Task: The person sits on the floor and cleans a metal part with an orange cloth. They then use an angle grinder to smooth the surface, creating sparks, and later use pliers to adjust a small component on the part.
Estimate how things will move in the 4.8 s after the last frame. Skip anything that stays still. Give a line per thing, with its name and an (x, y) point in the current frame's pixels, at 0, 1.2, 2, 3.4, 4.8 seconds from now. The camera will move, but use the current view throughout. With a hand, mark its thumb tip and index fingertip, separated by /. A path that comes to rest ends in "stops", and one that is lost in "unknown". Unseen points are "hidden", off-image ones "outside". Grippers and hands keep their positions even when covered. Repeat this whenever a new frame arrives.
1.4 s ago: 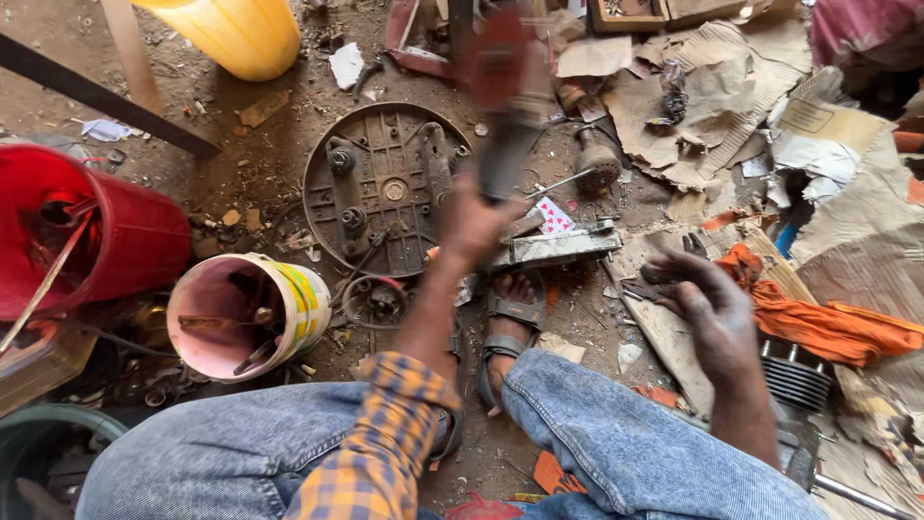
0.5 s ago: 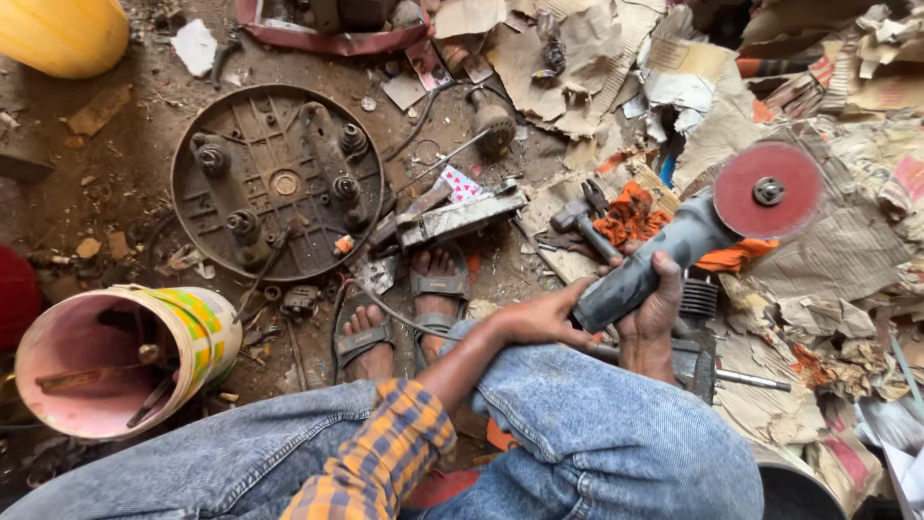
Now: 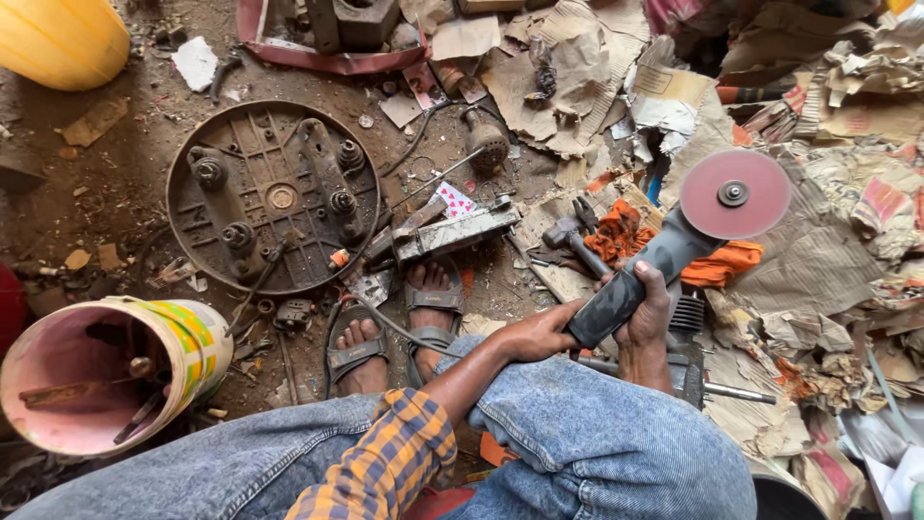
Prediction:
angle grinder with red disc: (676, 246) (569, 255) (570, 255) (569, 264) (567, 268)
rectangular silver metal part: (452, 234) (468, 224) (464, 232) (457, 239) (454, 244)
left hand: (591, 351)/(602, 300) (469, 237)/(450, 218) (438, 202)/(427, 206) (425, 207)/(415, 209) (374, 192)/(378, 208)
right hand: (640, 267)/(630, 260) (564, 299)/(597, 253) (565, 300)/(598, 253) (561, 308)/(595, 262) (558, 313)/(596, 267)

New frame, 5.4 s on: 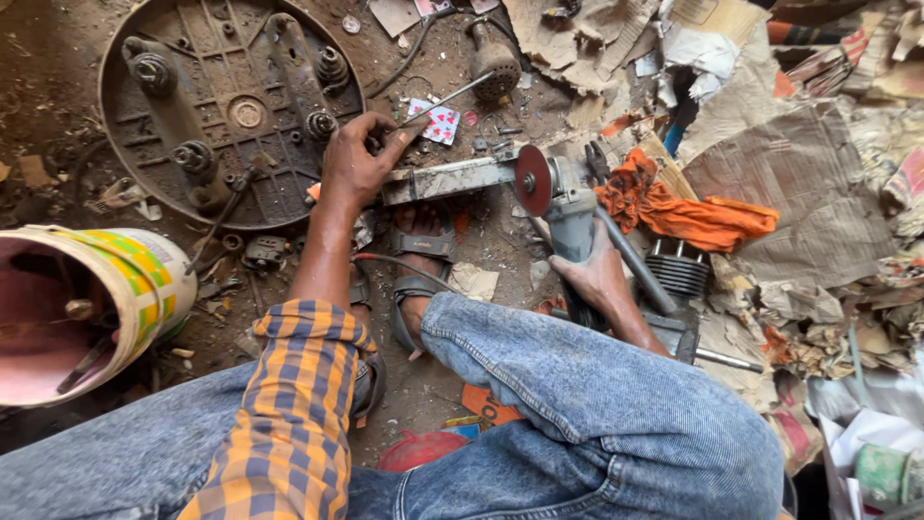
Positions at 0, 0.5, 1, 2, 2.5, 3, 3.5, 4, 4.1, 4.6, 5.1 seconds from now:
angle grinder with red disc: (569, 214) (567, 222) (563, 219) (742, 230) (685, 251) (641, 248) (641, 250) (630, 248) (628, 249) (622, 246) (639, 254)
rectangular silver metal part: (450, 178) (452, 187) (455, 184) (450, 223) (468, 215) (473, 205) (463, 182) (450, 171) (451, 173) (442, 164) (437, 169)
left hand: (406, 140)/(392, 130) (407, 182)/(398, 173) (406, 180)/(392, 169) (391, 190)/(409, 166) (403, 177)/(401, 167) (412, 170)/(412, 155) (405, 161)/(401, 152) (384, 161)/(380, 136) (384, 161)/(378, 140) (378, 151)/(368, 141) (375, 148)/(361, 145)
right hand: (552, 262)/(595, 218) (552, 267)/(591, 222) (548, 265)/(588, 222) (688, 265)/(725, 233) (646, 289)/(677, 257) (610, 292)/(641, 257) (610, 294)/(639, 261) (601, 297)/(633, 260) (601, 298)/(636, 258) (596, 298)/(632, 257) (605, 302)/(634, 270)

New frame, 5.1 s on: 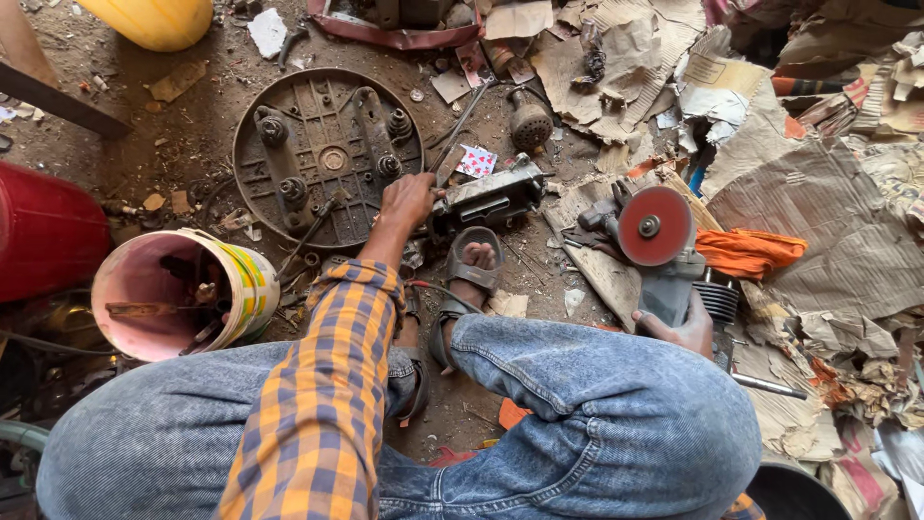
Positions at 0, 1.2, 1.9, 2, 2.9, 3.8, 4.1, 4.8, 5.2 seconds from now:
angle grinder with red disc: (666, 270) (613, 239) (849, 297) (839, 311) (770, 273) (688, 238) (662, 232) (597, 218) (591, 217)
rectangular silver metal part: (489, 195) (506, 196) (502, 158) (502, 158) (502, 158) (502, 158) (502, 179) (481, 187) (463, 181)
orange cloth: (742, 251) (742, 251) (742, 251) (701, 233) (463, 182) (447, 215) (458, 218) (450, 223) (443, 220)
left hand: (441, 190)/(430, 189) (465, 203)/(442, 207) (637, 232)/(670, 206) (640, 238)/(650, 216) (431, 140)/(427, 151) (472, 209)/(468, 193) (474, 228)/(475, 177) (457, 236)/(453, 207) (461, 241)/(449, 206)
right hand: (637, 312)/(664, 286) (601, 282)/(637, 245) (759, 316)/(751, 316) (781, 325)/(780, 323) (719, 292)/(743, 278) (651, 271)/(682, 251) (632, 270)/(663, 241) (589, 258)/(615, 221) (585, 258)/(614, 218)

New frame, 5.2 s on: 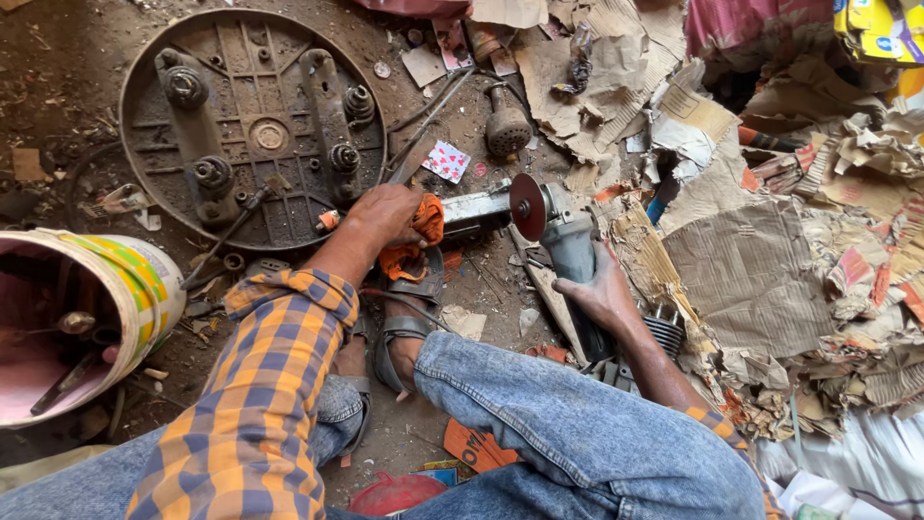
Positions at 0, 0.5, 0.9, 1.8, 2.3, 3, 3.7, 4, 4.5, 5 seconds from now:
rectangular silver metal part: (469, 212) (459, 207) (456, 209) (456, 210) (453, 212) (448, 216) stops
right hand: (557, 287)/(586, 245) (553, 287)/(588, 244) (548, 287)/(582, 246) (542, 287)/(574, 249) (542, 286)/(575, 248) (539, 287)/(571, 251) stops

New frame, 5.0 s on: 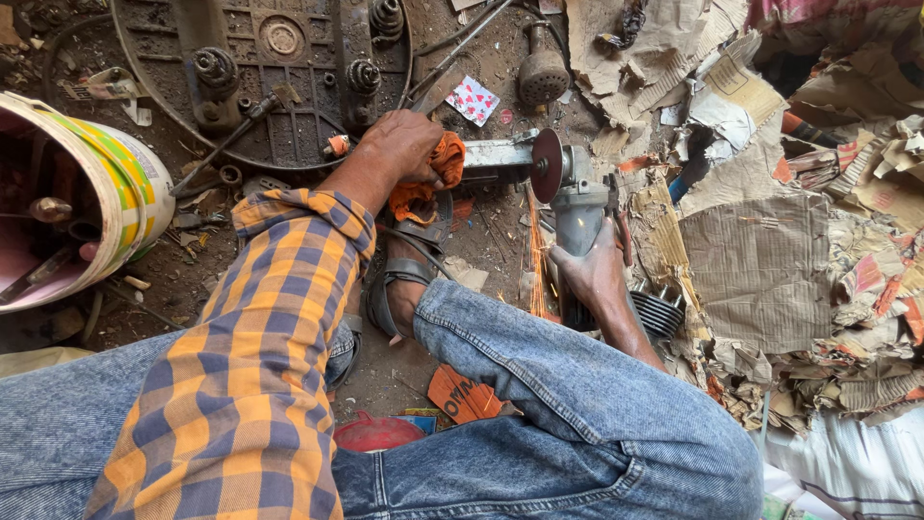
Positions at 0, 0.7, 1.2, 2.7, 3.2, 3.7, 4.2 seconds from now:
angle grinder with red disc: (576, 205) (577, 205) (577, 203) (575, 204) (577, 203) (608, 208) (595, 203)
right hand: (555, 249)/(595, 222) (553, 248)/(592, 220) (556, 249)/(594, 220) (555, 247)/(594, 218) (554, 247)/(592, 220) (576, 249)/(612, 219) (574, 251)/(609, 218)

